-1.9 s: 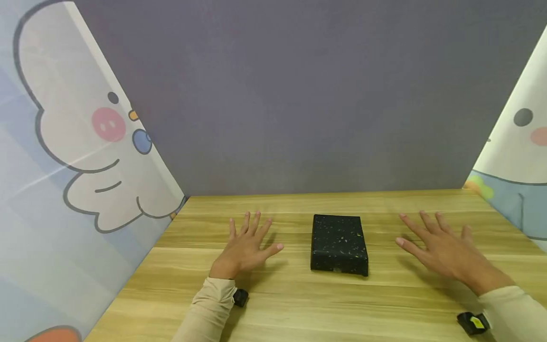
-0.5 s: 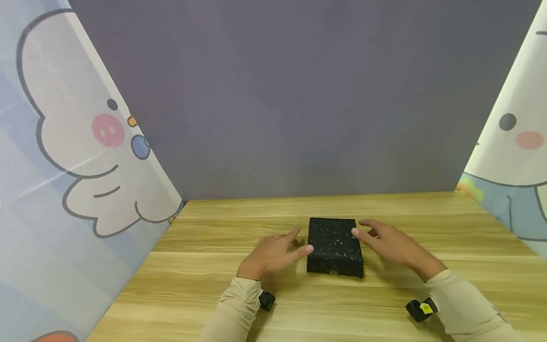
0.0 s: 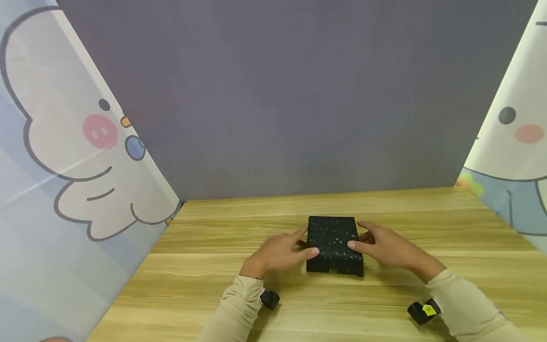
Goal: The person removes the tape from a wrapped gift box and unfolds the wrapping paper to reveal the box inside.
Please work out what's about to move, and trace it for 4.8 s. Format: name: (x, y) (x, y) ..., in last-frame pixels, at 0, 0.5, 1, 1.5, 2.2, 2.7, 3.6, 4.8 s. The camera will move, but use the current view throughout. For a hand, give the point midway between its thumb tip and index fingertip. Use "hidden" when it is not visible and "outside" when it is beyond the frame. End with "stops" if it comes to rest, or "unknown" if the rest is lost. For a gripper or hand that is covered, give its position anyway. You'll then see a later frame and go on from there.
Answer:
gift box wrapped in black speckled paper: (334, 245) (334, 244) (330, 239) (331, 231) (331, 229) (332, 228) (332, 226) (336, 229)
left hand: (313, 241) (311, 242) (311, 237) (312, 230) (308, 230) (309, 231) (305, 221) (317, 237)
right hand: (357, 236) (354, 233) (353, 230) (355, 224) (358, 223) (360, 224) (364, 216) (363, 224)

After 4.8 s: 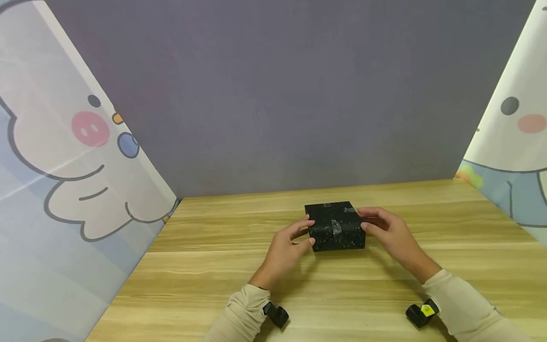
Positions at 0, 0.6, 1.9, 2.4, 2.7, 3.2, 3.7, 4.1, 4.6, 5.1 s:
left hand: (316, 234) (322, 238) (324, 231) stops
right hand: (363, 221) (365, 219) (357, 212) (352, 214) (352, 213) (353, 216) stops

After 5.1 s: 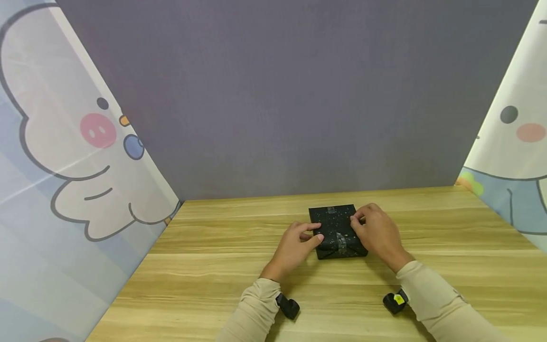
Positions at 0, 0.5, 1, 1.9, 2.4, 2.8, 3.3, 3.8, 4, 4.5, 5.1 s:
right hand: (357, 223) (360, 219) (365, 220) (372, 218) (371, 225) (372, 226) (371, 224) (372, 220) (370, 218) (368, 218) (361, 220)

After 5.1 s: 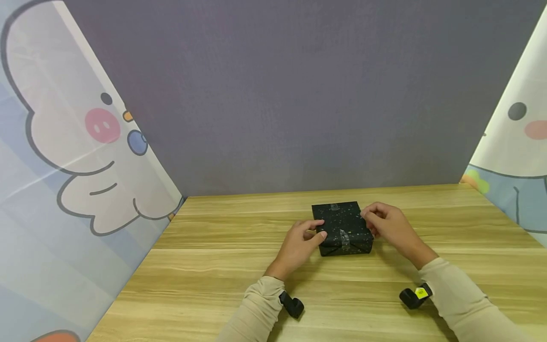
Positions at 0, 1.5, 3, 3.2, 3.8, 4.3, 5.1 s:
right hand: (365, 217) (346, 235) (344, 237) (346, 237) (349, 238) (349, 238) (348, 243)

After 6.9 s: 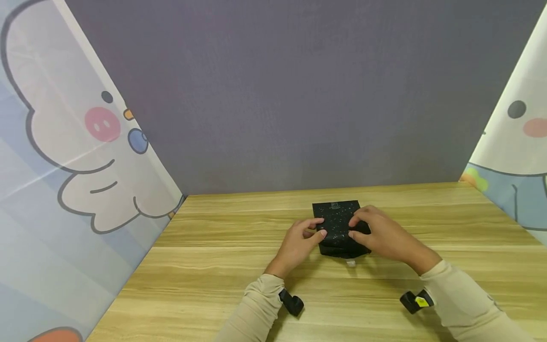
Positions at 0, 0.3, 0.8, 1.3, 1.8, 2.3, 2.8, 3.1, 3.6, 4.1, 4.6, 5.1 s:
left hand: (327, 228) (327, 228) (326, 227) (314, 225) (310, 224) (331, 233) (333, 240) stops
right hand: (353, 235) (357, 230) (360, 229) (361, 221) (358, 227) (353, 221) stops

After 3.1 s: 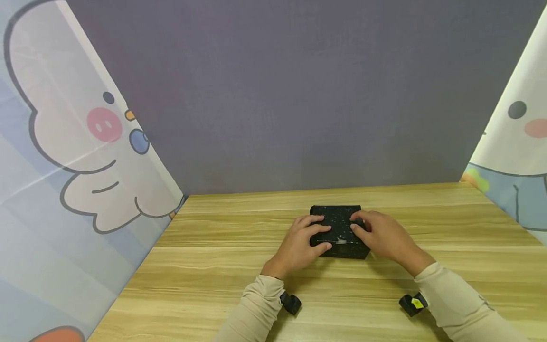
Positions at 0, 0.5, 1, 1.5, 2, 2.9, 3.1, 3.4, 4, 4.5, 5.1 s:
right hand: (353, 227) (354, 228) (352, 226) (355, 227) (354, 225) (358, 223) (359, 222) (363, 223) (374, 227) (382, 231) (397, 234)

